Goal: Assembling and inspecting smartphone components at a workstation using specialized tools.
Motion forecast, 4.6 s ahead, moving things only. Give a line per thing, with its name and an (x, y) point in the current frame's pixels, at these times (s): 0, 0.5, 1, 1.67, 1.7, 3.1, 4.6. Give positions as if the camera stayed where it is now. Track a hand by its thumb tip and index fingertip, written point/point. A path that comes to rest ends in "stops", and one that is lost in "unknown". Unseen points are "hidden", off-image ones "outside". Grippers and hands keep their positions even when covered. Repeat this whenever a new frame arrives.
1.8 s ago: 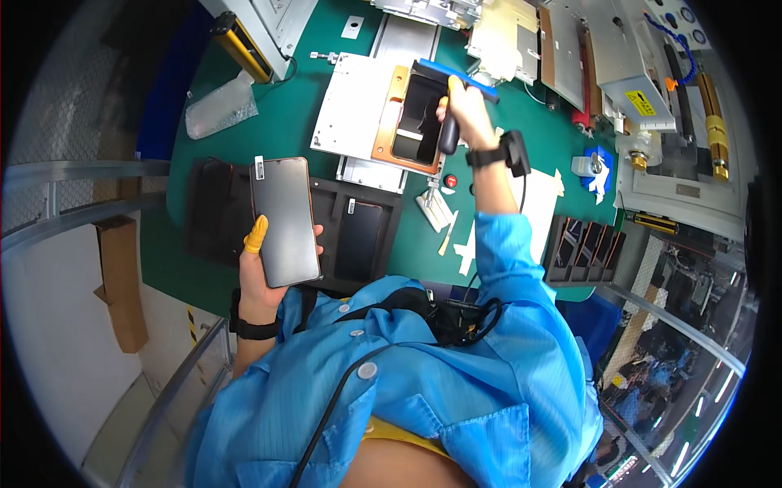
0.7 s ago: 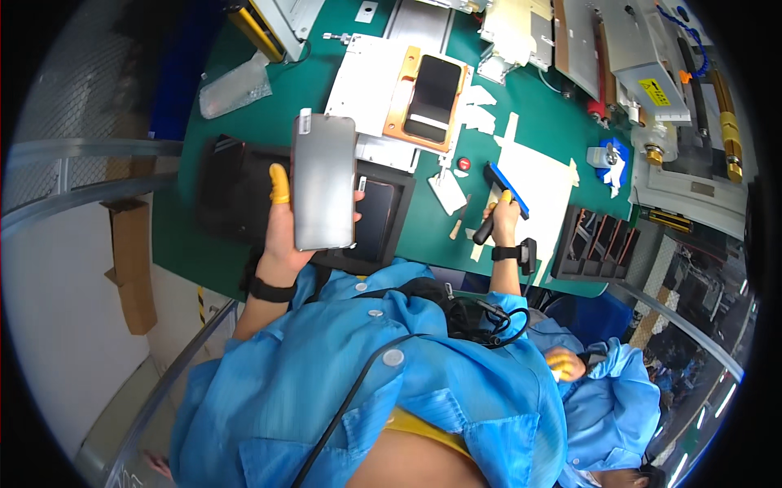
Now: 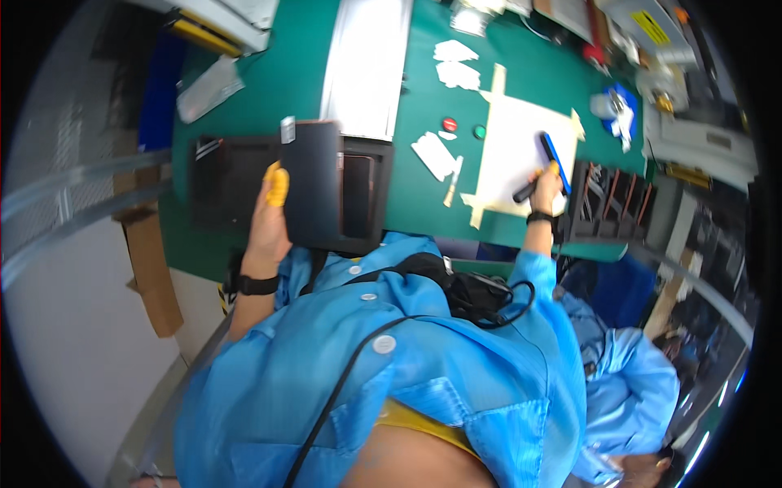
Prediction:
blue roller with black handle: (549, 171) (493, 194) (468, 209) (468, 209) (468, 209) (468, 209) (410, 24)
black smartphone with orange rim: (389, 59) (389, 59) (389, 59) (389, 59) (389, 59) (293, 143) (251, 193)
black smartphone with orange rim: (209, 171) (209, 171) (209, 171) (256, 165) (273, 166) (397, 60) (397, 60)
left hand: (275, 173)/(300, 157) (314, 193)/(288, 168) (222, 229)/(221, 208) (235, 159)/(241, 147) (250, 144)/(256, 135) (296, 142)/(306, 122) (248, 192)/(261, 174)
right hand: (549, 161)/(543, 166) (490, 185)/(493, 192) (246, 180)/(252, 172) (297, 164)/(301, 153) (318, 162)/(323, 149) (438, 50)/(448, 33) (434, 20)/(430, 42)

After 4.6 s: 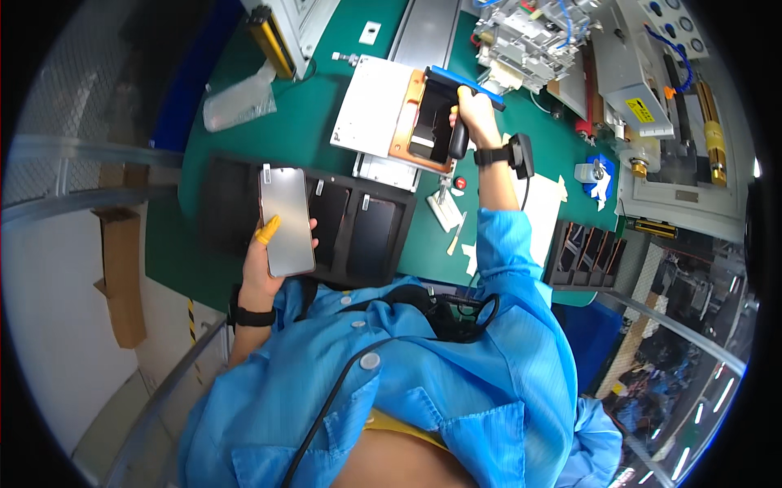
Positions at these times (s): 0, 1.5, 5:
blue roller with black handle: (463, 98) (514, 229) (491, 252)
black smartphone with orange rim: (287, 221) (337, 201) (433, 279)
left hand: (275, 219)/(287, 203) (286, 184)/(335, 169) (424, 253)/(432, 254)
right hand: (462, 88)/(454, 107) (516, 220)/(508, 227) outside

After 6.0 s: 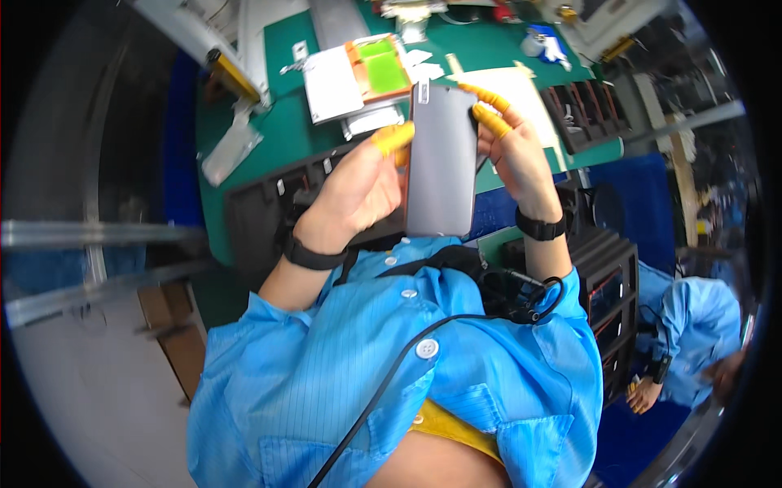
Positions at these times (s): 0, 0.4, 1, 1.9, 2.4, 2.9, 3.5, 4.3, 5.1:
black smartphone with orange rim: (442, 160) (328, 183) (303, 195) (303, 195) (303, 195) (303, 195) hidden hidden hidden
black smartphone with orange rim: hidden hidden (243, 231) (262, 207) (262, 207) (262, 207) hidden hidden hidden
black foam phone tray: (585, 113) (585, 113) (585, 113) (583, 114) (516, 146) (464, 150) (322, 211) stops
black smartphone with orange rim: (610, 100) (610, 100) (610, 100) (604, 105) (562, 131) (544, 120) (388, 171) stops
black smartphone with orange rim: (595, 101) (595, 101) (595, 101) (592, 104) (538, 130) (506, 123) (337, 185) (335, 179) (335, 179)
black smartphone with orange rim: (577, 105) (577, 105) (577, 105) (577, 102) (511, 130) (459, 129) (284, 201) stops
black smartphone with orange rim: (557, 109) (557, 109) (557, 109) (555, 103) (476, 133) (404, 138) (241, 214) stops
left hand: (398, 134)/(421, 128) (302, 181)/(300, 169) (225, 228)/(219, 223) (467, 143)/(469, 135) (453, 168)/(437, 145) (366, 190)/(350, 163) (221, 248)/(220, 235) (53, 242)/(58, 225) outside
right hand: (481, 110)/(467, 92) (426, 124)/(410, 113) (466, 161)/(461, 161) (540, 136)/(543, 133) (567, 131)/(570, 135) (557, 119)/(550, 131) (416, 166)/(424, 179) outside outside

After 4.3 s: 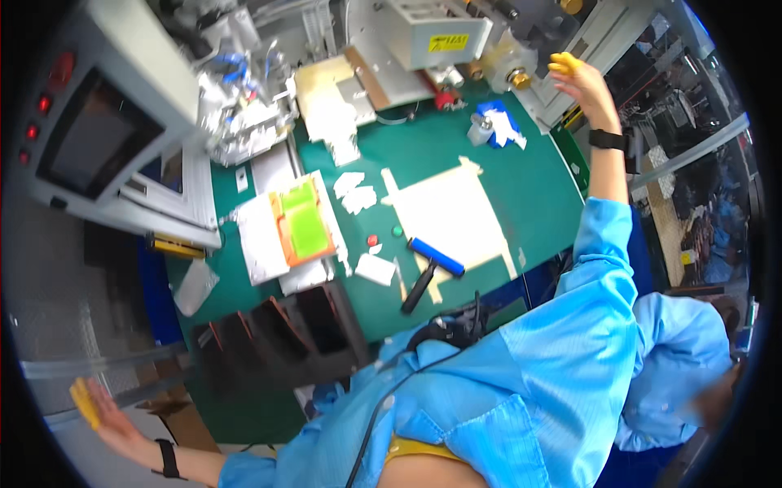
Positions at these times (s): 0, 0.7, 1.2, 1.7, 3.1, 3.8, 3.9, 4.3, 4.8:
left hand: (79, 408)/(74, 386) (433, 32)/(443, 7) (439, 34)/(445, 11) (436, 34)/(437, 14) (447, 33)/(449, 14) (165, 400)/(139, 391) (171, 450)/(152, 445) (194, 424)/(185, 418) (169, 337)/(162, 327)
right hand: (563, 55)/(553, 56) (479, 30)/(456, 30) (464, 23)/(441, 22) (461, 20)/(435, 23) (460, 27)/(445, 24) (386, 236)/(377, 243) (356, 286)/(350, 290) (354, 307)/(356, 303) (339, 323)/(343, 313)

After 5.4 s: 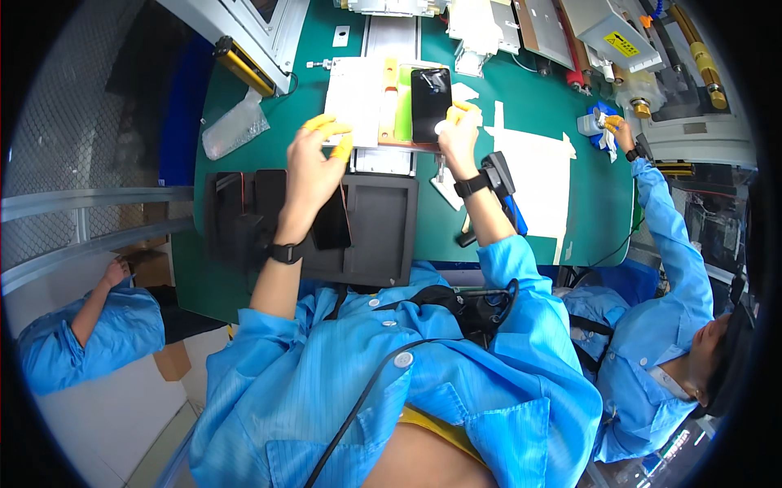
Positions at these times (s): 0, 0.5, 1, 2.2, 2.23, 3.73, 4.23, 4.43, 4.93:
blue roller with black handle: (511, 217) (497, 205) (515, 194) (505, 171) (513, 174) (501, 215) stops
black smartphone with orange rim: (431, 105) (411, 99) (418, 101) (418, 101) (418, 101) (418, 101) (418, 101) (417, 99) (355, 125)
black smartphone with orange rim: (331, 220) (331, 220) (331, 220) (331, 220) (331, 220) (329, 206) (390, 190) (452, 150) (419, 101)
left hand: (346, 140)/(347, 126) (430, 112)/(389, 94) (392, 173)/(371, 140) (341, 203)/(325, 179) (341, 203)/(325, 179) (308, 165)/(296, 148) (369, 104)/(369, 103) (414, 98)/(390, 96) (355, 129)/(349, 111)
right hand: (452, 110)/(458, 106) (495, 192)/(499, 196) (516, 181)/(510, 186) (498, 170)/(494, 183) (514, 168)/(509, 181) (351, 218)/(357, 219) (416, 205)/(421, 193) (475, 166)/(480, 149) (434, 119)/(443, 100)

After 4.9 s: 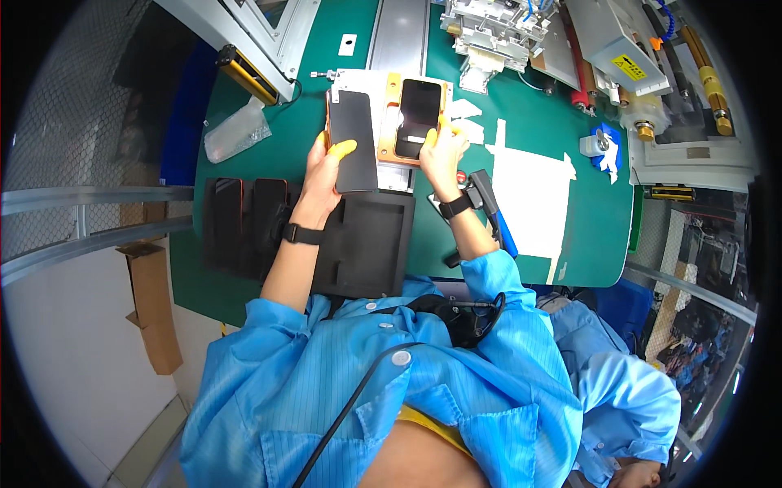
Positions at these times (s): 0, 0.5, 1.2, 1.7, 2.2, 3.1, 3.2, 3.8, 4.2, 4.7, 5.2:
blue roller with black handle: (499, 235) (493, 229) (436, 165) (441, 182) (529, 200) (495, 234) stops
black smartphone with orange rim: (353, 142) (350, 190) (330, 205) (340, 205) (373, 216) (390, 242) (388, 243) (383, 251) (386, 254) (383, 256) (378, 254)
left hand: (353, 145)/(348, 126) (345, 192)/(348, 167) (326, 203)/(326, 185) (331, 197)/(337, 184) (348, 200)/(362, 186) (365, 229)/(371, 209) (362, 231)/(368, 211) (365, 235)/(373, 219) (372, 238)/(379, 223) (366, 238)/(372, 226) (364, 237)/(370, 225)
right hand: (433, 136)/(443, 118) (488, 229)/(481, 238) (435, 161)/(440, 170) (439, 186)/(443, 197) (528, 195)/(526, 203) (434, 195)/(424, 180) (429, 196)/(418, 184) (423, 210)/(413, 201) (424, 215)/(416, 207) (418, 216)/(410, 210) (414, 210)/(407, 208)

